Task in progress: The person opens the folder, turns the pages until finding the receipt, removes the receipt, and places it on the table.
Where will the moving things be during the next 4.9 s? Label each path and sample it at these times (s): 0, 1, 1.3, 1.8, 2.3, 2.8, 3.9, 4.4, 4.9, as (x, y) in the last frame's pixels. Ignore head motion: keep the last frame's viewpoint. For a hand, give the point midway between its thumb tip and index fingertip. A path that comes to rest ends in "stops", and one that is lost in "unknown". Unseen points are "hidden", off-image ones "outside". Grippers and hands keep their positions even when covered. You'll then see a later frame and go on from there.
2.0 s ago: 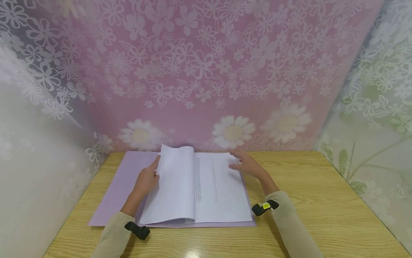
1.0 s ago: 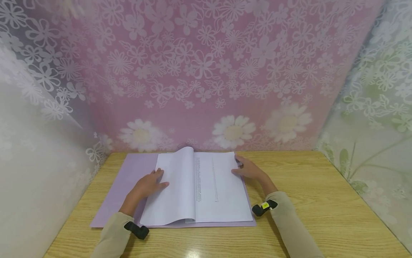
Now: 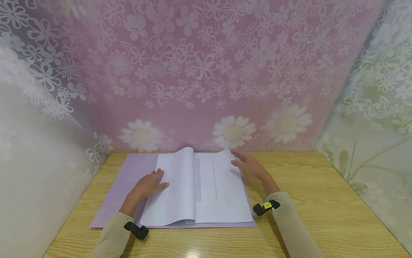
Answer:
white paper page: (220, 186) (218, 185) (215, 185) (211, 184) (206, 183) (194, 181) (175, 184) (173, 186) (172, 188)
left hand: (170, 177) (170, 176) (170, 177) (170, 175) (179, 162) (185, 163) (166, 166) (166, 170) (173, 176)
right hand: (235, 155) (231, 160) (226, 166) (218, 172) (213, 175) (208, 180) (207, 172) (216, 173) (233, 186)

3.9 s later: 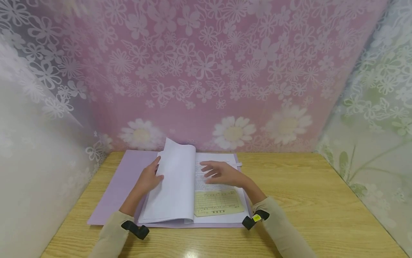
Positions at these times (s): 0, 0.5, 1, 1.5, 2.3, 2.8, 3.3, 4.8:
yellow receipt: (218, 203) (218, 203) (218, 203) (218, 203) (218, 203) (218, 203) (218, 203) (269, 173)
left hand: (166, 165) (165, 170) (173, 176) (174, 178) stops
right hand: (207, 172) (216, 173) (233, 187) (237, 192) (239, 194) (238, 194) (239, 194) (288, 160)

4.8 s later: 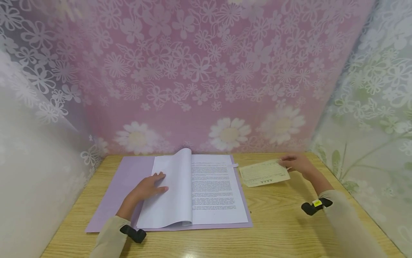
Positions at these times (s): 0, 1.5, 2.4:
yellow receipt: (265, 173) (272, 178) (271, 178)
right hand: (282, 160) (288, 170) (288, 170)

